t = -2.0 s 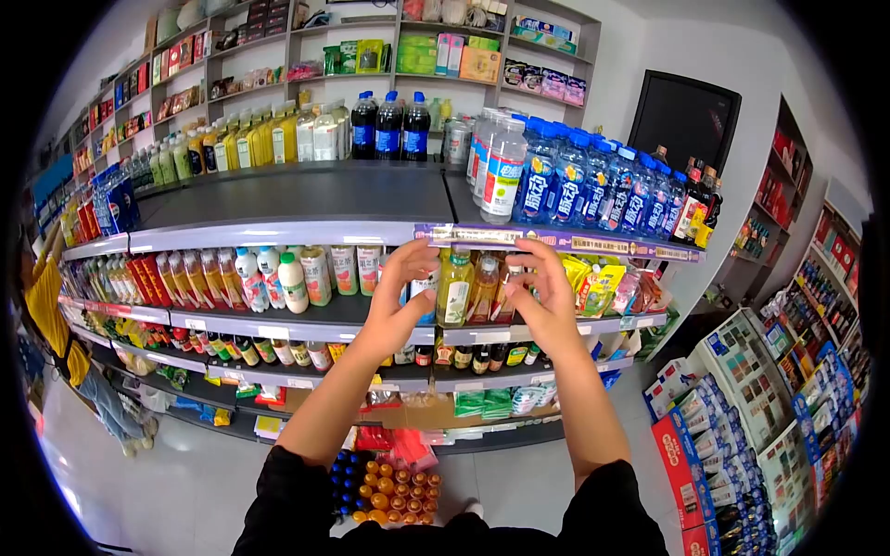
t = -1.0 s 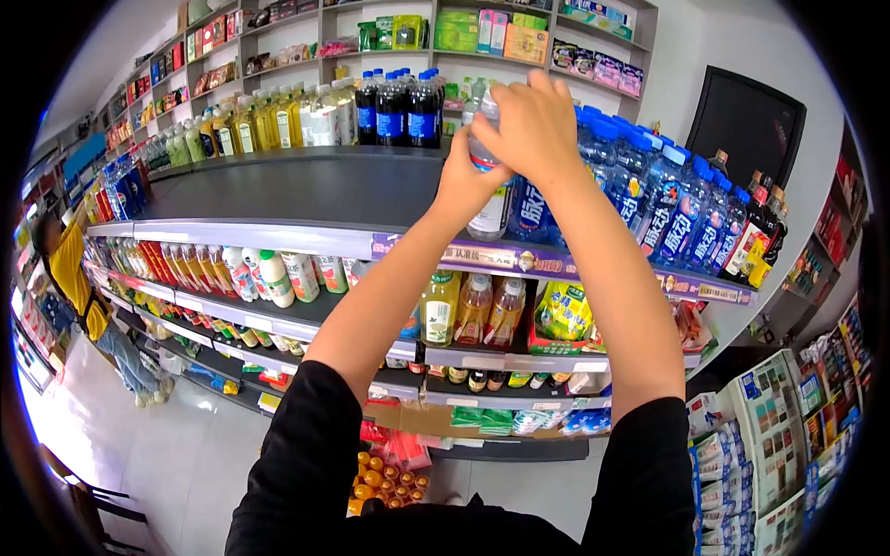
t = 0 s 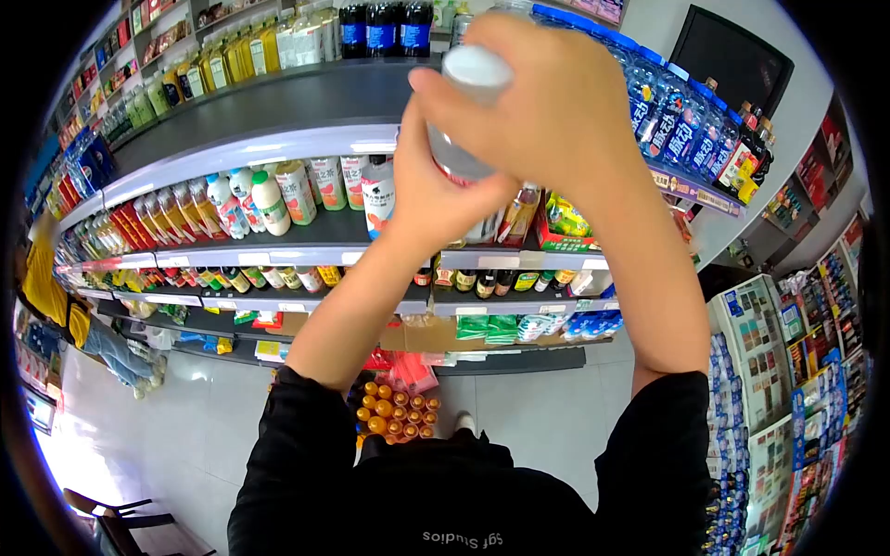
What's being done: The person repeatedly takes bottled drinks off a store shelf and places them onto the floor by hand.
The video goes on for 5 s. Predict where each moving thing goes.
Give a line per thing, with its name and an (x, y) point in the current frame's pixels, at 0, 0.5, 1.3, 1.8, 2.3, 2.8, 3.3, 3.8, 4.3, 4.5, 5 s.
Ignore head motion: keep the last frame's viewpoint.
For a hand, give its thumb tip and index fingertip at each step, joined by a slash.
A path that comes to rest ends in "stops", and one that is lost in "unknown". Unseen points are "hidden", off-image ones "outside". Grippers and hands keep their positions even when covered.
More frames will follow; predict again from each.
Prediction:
clear bottle with white cap: (467, 142) (421, 352) (467, 416) (459, 411) (448, 404) stops
left hand: (525, 170)/(469, 88) (462, 374)/(439, 309) (480, 432)/(459, 413) (455, 419)/(459, 417) (448, 409)/(449, 407) (446, 407)/(446, 406) (445, 414)/(448, 412) (437, 390)/(430, 376) (443, 315)/(431, 279) (448, 279)/(440, 239) (438, 135)/(439, 84)
right hand: (445, 86)/(485, 72) (433, 343)/(439, 318) (471, 423)/(476, 410) (461, 418)/(465, 408) (451, 407)/(452, 400) (448, 403)/(448, 398) (452, 412)/(454, 401) (461, 382)/(466, 368) (488, 315)/(494, 282) (491, 285)/(501, 243) (485, 158)/(515, 104)

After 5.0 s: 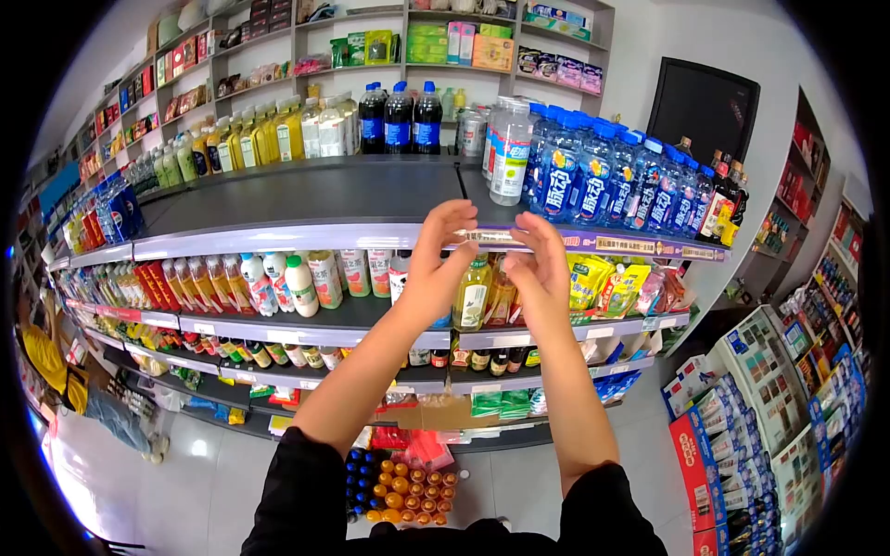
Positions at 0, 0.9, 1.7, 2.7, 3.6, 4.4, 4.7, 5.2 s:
clear bottle with white cap: (509, 157) (502, 154) (492, 150) (473, 320) (489, 492) (468, 495) (464, 492) (461, 489)
left hand: (469, 246)/(468, 204) (503, 152)/(495, 135) (503, 148)/(499, 141) (474, 339)/(457, 298) (496, 499)/(479, 479) (462, 500)/(469, 498) (459, 496)/(464, 494) (458, 495)/(463, 492)
right hand: (505, 263)/(525, 218) (514, 151)/(529, 142) (496, 155)/(531, 145) (469, 320)/(474, 299) (485, 492)/(485, 480) (467, 498)/(472, 490) (463, 495)/(467, 487) (460, 493)/(464, 485)

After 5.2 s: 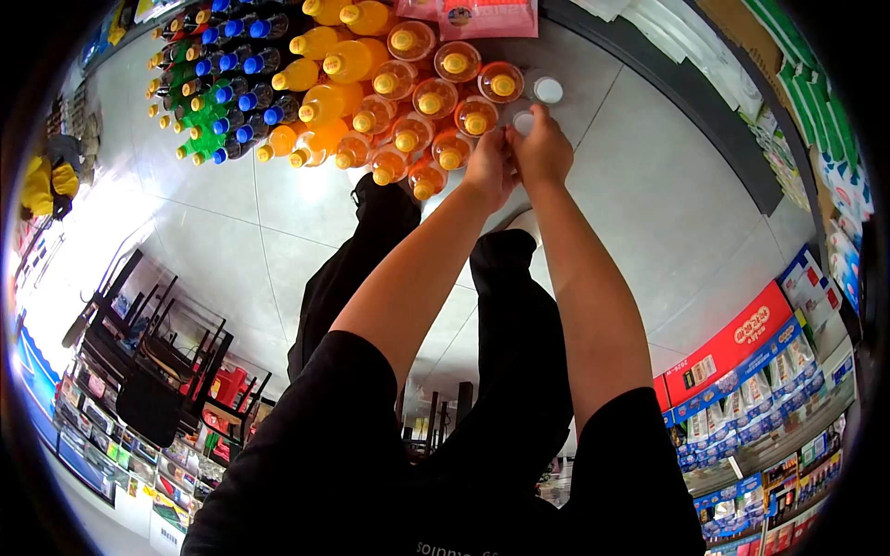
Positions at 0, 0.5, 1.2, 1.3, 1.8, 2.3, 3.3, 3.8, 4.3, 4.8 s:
left hand: (501, 132)/(520, 130) (497, 162)/(515, 157) outside/(469, 518) unknown
right hand: (511, 128)/(535, 110) (528, 163)/(558, 141) outside/(686, 544) unknown

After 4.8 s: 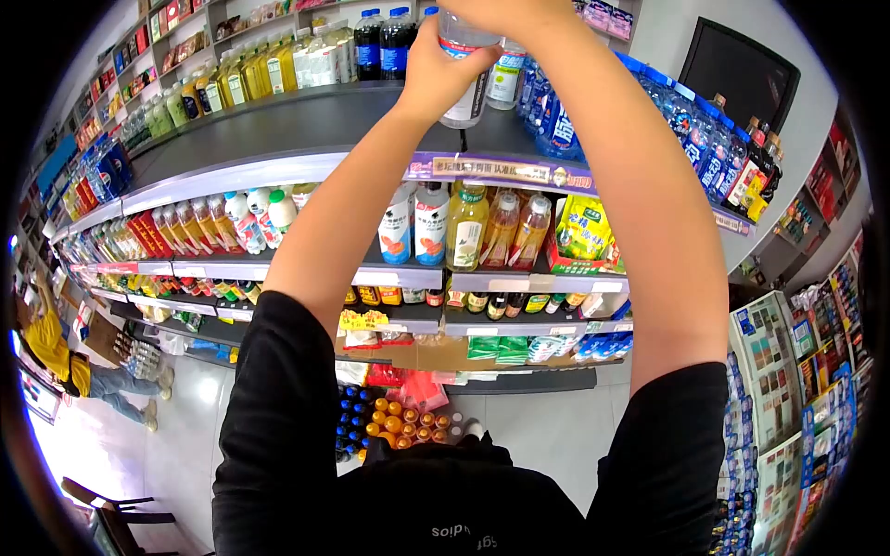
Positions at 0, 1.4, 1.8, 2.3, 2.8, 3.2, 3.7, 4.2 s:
clear bottle with white cap: (466, 67) (469, 456) (457, 454) (450, 447) stops
left hand: (498, 49)/(474, 22) (476, 470)/(461, 451) (451, 456)/(456, 456) (447, 450)/(449, 450) (448, 449)/(450, 448) (451, 451)/(451, 451) (448, 421)/(443, 410) (424, 355)/(412, 315)
right hand: outside/(482, 0) (469, 459)/(475, 448) (456, 459)/(464, 452) (449, 451)/(455, 444) (450, 448)/(454, 441) (452, 457)/(455, 448) (456, 419)/(460, 407) (461, 341)/(466, 312)

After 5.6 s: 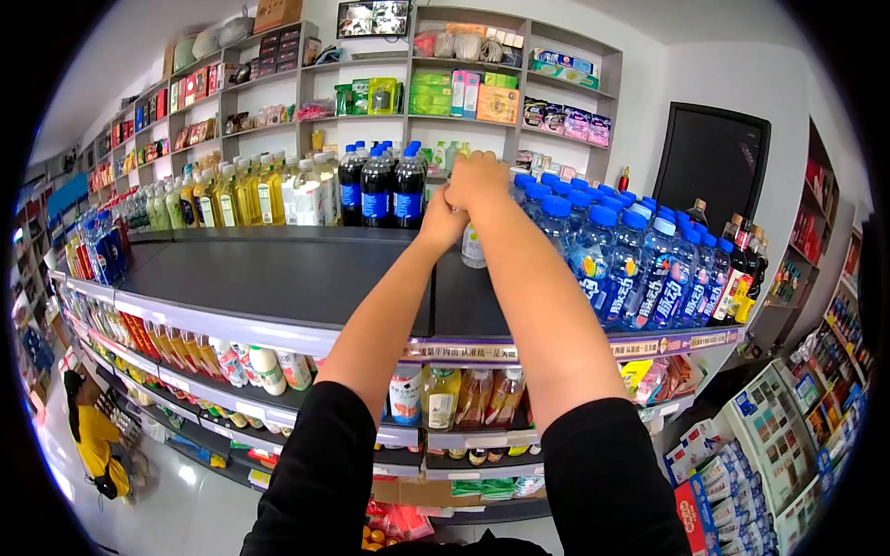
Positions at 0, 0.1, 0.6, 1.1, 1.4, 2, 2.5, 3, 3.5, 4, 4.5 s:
clear bottle with white cap: (476, 229) (474, 231) (477, 230) (473, 234) (437, 261) (308, 526) outside outside outside outside outside
left hand: (475, 205)/(456, 184) (482, 206)/(463, 186) (496, 215)/(484, 191) (494, 232)/(462, 198) (467, 240)/(429, 203) (364, 509)/(348, 429) outside/(411, 543) outside outside outside outside
right hand: (455, 191)/(467, 162) (459, 192)/(474, 162) (459, 189)/(467, 171) (460, 196)/(464, 180) (417, 185)/(445, 162) (270, 485)/(324, 488) outside/(402, 553) outside outside outside outside

